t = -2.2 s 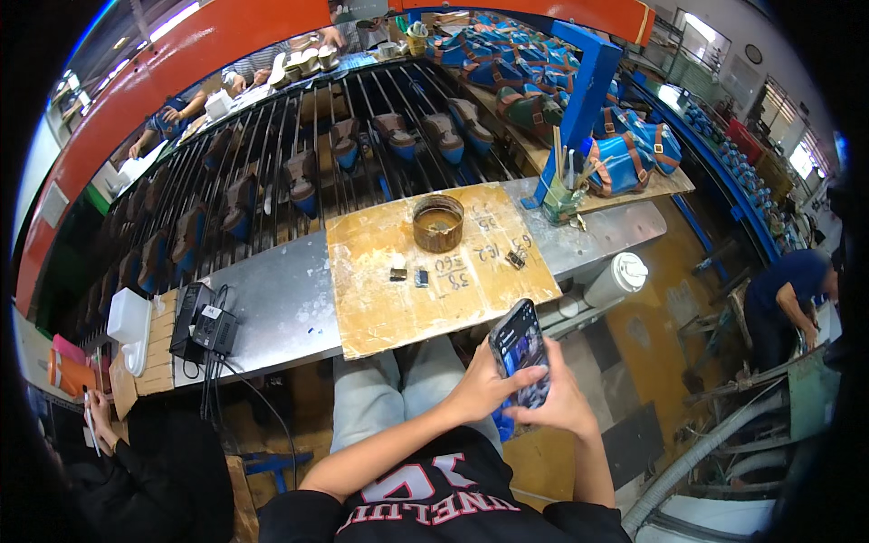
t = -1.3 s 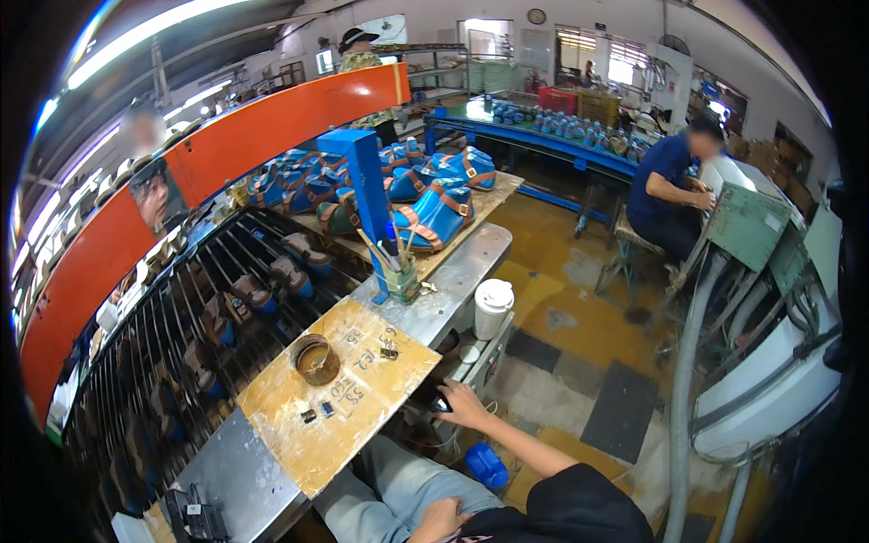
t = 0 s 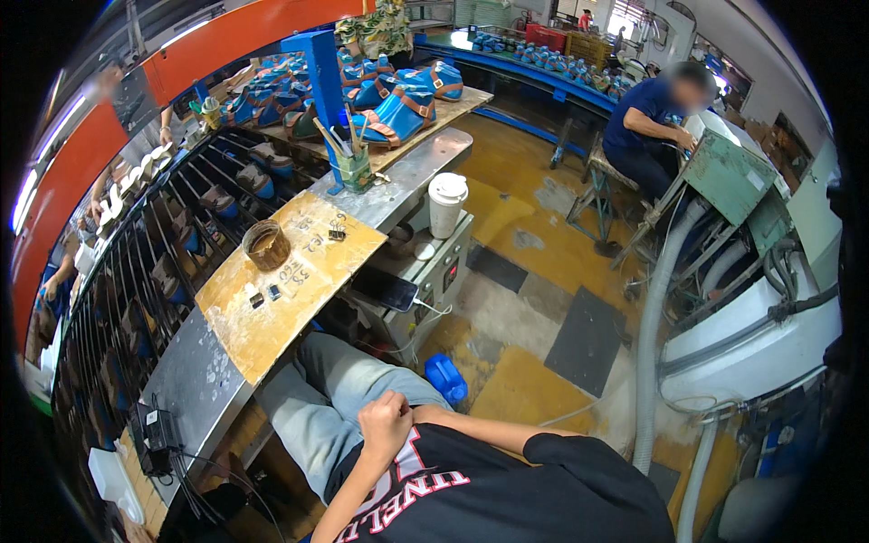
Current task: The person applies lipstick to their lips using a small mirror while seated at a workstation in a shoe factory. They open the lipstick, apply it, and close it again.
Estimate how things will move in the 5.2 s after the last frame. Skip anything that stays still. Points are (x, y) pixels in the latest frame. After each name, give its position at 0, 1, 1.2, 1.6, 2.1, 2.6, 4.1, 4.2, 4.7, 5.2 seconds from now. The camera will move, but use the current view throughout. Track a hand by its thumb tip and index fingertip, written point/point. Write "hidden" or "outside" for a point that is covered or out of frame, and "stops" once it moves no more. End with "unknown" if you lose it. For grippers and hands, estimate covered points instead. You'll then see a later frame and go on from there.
left hand: (405, 410)/(402, 411) (412, 383)/(401, 383) (390, 362)/(388, 367) (375, 353)/(373, 362) (379, 352)/(379, 361) (382, 353)/(382, 363) (380, 339)/(378, 345) (374, 337)/(370, 342) (376, 343)/(371, 351) (386, 351)/(379, 360)
right hand: (406, 426)/(405, 420) (431, 429)/(435, 425) (444, 426)/(447, 421) (447, 415)/(452, 412) (463, 412)/(468, 410) (449, 402)/(452, 399) (356, 374)/(356, 366) (334, 367)/(335, 360) (316, 364)/(323, 359) (316, 351)/(327, 353)

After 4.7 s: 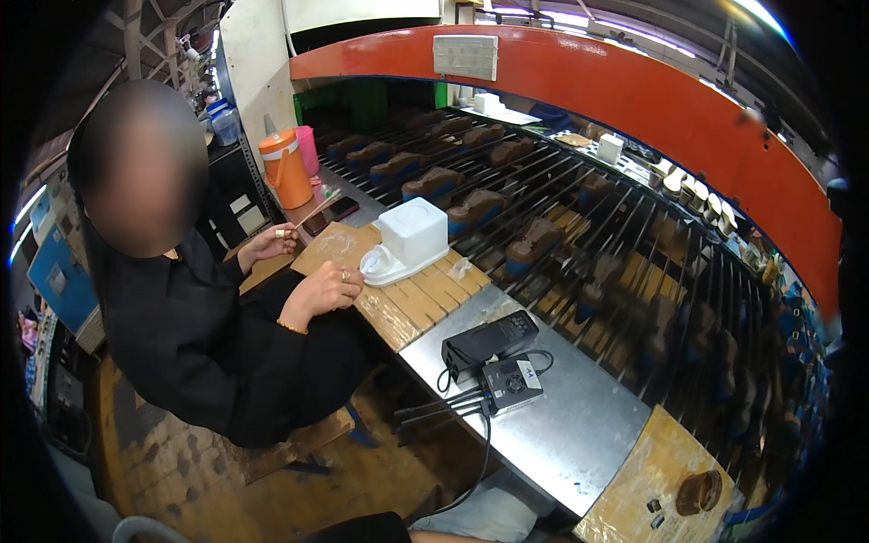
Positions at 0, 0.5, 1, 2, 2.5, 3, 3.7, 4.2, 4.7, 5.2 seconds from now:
red lipstick tube: hidden hidden outside outside outside outside outside outside (604, 466) (599, 452)
left hand: outside outside outside outside outside outside outside outside (571, 483)/(574, 466) (564, 485)/(569, 446)
right hand: outside outside outside/(619, 537) outside outside outside outside outside (679, 427)/(687, 432) (686, 334)/(715, 320)

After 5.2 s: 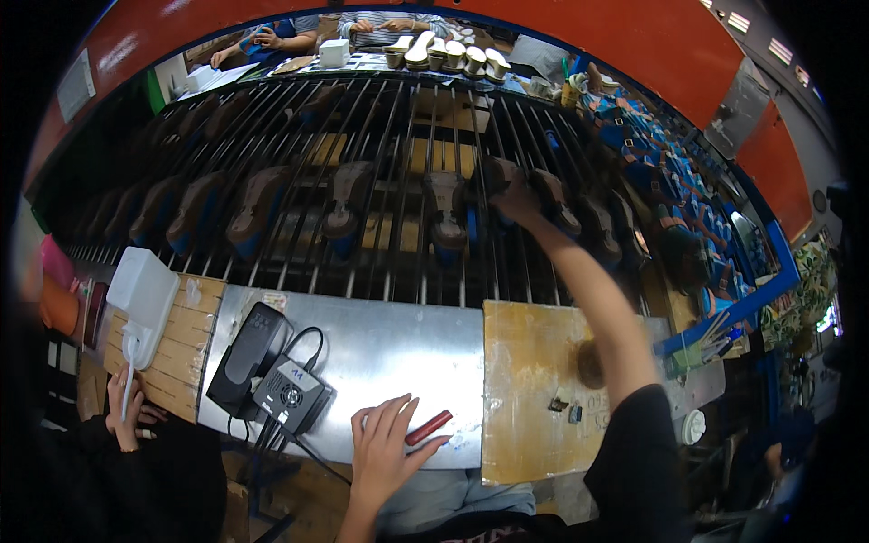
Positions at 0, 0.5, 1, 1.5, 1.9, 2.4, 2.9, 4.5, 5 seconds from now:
small glue brush: (558, 403) (558, 403) (556, 400) (632, 353) (621, 346) (640, 347) (629, 360) (540, 452) (514, 506)
cork sandal on blue last: (504, 183) (477, 443) (500, 493) (479, 492) (463, 481) (379, 318) (395, 383) (500, 498) (489, 498)
left hand: (439, 442)/(412, 405) (451, 450)/(454, 392) (469, 505)/(488, 441) (430, 503)/(466, 443) (434, 497)/(438, 429) (373, 278)/(368, 280) (396, 346)/(384, 355) (477, 505)/(482, 449) (461, 501)/(469, 444)
right hand: (489, 196)/(518, 166) (603, 449)/(590, 389) (563, 401)/(571, 394) (627, 354)/(633, 352) (620, 345)/(627, 343) (640, 344)/(644, 342) (628, 364)/(632, 362) (563, 462)/(567, 452) (533, 520)/(536, 510)

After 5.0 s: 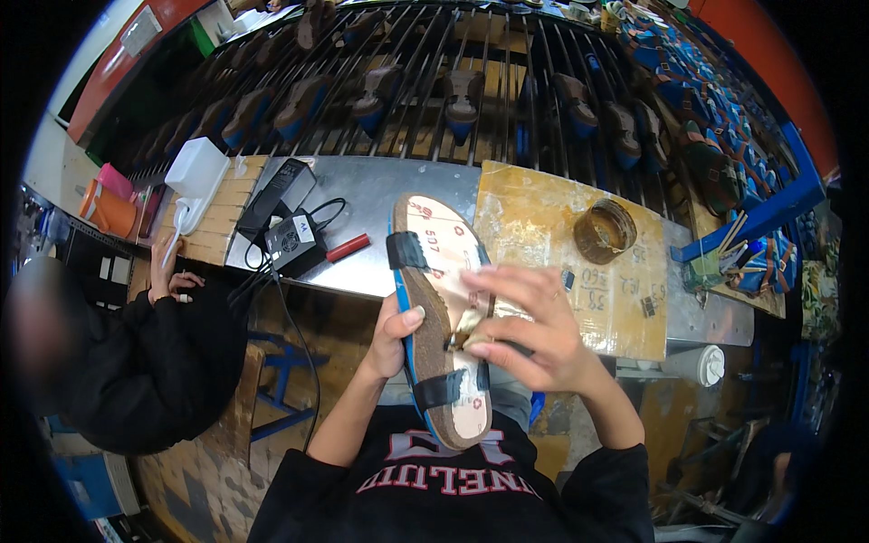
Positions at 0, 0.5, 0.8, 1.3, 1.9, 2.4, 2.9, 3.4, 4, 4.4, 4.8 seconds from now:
small glue brush: (464, 331) (448, 389) (403, 429) (470, 373) (426, 346) (432, 396) (403, 454) (447, 311) (513, 272) (536, 258) (536, 258)
cork sandal on blue last: (443, 319) (429, 305) (437, 394) (422, 356) (405, 352) (383, 322) (411, 379) (404, 396) (460, 259) (529, 108) (522, 116)
left hand: (412, 313)/(444, 275) (392, 266)/(436, 252) (447, 313)/(489, 308) (455, 382)/(449, 306) (420, 375)/(382, 378) (392, 316)/(354, 294) (453, 405)/(425, 331) (428, 469)/(445, 397) (478, 301)/(471, 252) (497, 289)/(483, 262) (495, 297)/(481, 277)
right hand: (481, 353)/(483, 338) (471, 408)/(468, 399) (443, 446)/(428, 432) (490, 398)/(480, 369) (431, 367)/(433, 349) (445, 417)/(438, 401) (429, 464)/(422, 458) (482, 327)/(478, 315) (563, 258)/(544, 253) (542, 105)/(566, 116) (555, 143)/(576, 153)

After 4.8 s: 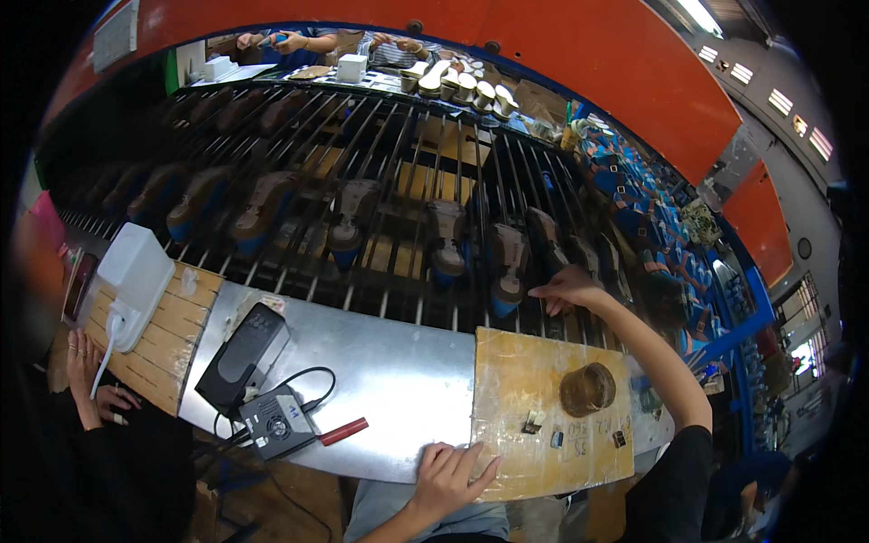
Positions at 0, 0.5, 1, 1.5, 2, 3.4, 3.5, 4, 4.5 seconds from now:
small glue brush: (531, 425) (531, 425) (531, 425) (531, 425) (531, 425) (620, 375) (618, 386) (404, 422) (345, 513)
cork sandal on blue last: (508, 265) (508, 265) (508, 265) (509, 268) (494, 160) stops
cork sandal on blue last: (547, 242) (550, 245) (503, 511) (433, 468) (434, 457) (453, 449) (454, 458) (400, 481) (354, 477)
left hand: (494, 462)/(481, 448) (488, 463)/(476, 454) (510, 517)/(486, 452) (369, 455)/(455, 430) (373, 433)/(443, 423) (399, 415)/(447, 396) (397, 432)/(441, 400) (370, 495)/(405, 443) (317, 481)/(371, 451)
right hand: (534, 294)/(550, 301) (548, 262)/(558, 243) outside/(562, 525) (536, 320)/(511, 311) (511, 231)/(514, 234) (623, 375)/(627, 373) (629, 377)/(633, 375) (431, 424)/(434, 411) (377, 522)/(373, 509)

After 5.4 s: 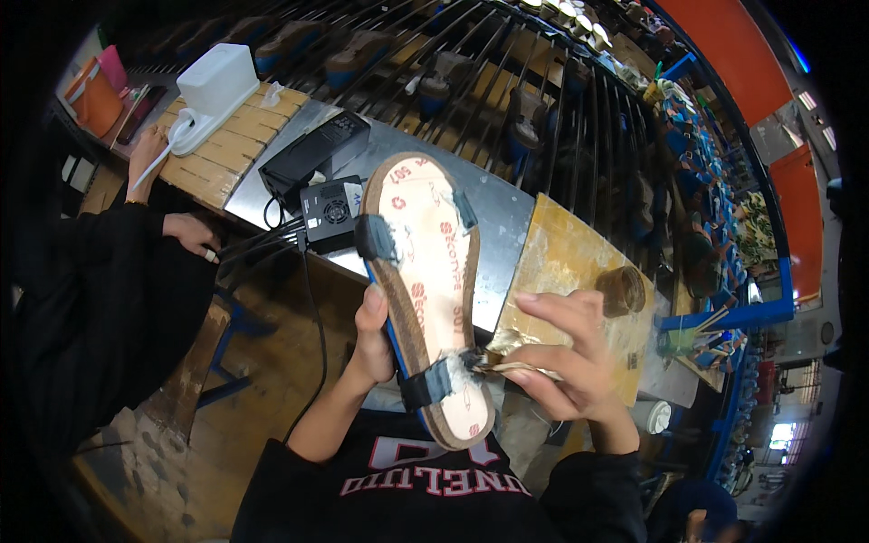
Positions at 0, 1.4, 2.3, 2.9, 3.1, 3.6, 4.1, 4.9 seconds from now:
small glue brush: (494, 356) (543, 348) (527, 360) (556, 300) (553, 302) (553, 302) (553, 302) hidden
cork sandal on blue last: (428, 299) (473, 378) (426, 387) (429, 337) (520, 331) (628, 183) (597, 174) (597, 174)
cork sandal on blue last: (641, 205) (641, 205) (641, 205) (641, 205) (641, 205) (641, 205) (639, 205) (510, 282)
left hand: (365, 282)/(421, 259) (451, 432)/(462, 346) (411, 380)/(440, 341) (364, 330)/(388, 281) (463, 345)/(447, 288) (545, 325)/(533, 288) (525, 323)/(509, 317) (497, 271)/(500, 228)
right hand: (511, 371)/(513, 353) (550, 362)/(562, 351) (536, 366)/(548, 361) (555, 305)/(567, 289) (561, 440)/(553, 358) (630, 188)/(626, 193) (627, 230)/(650, 224) (650, 337)/(652, 318)

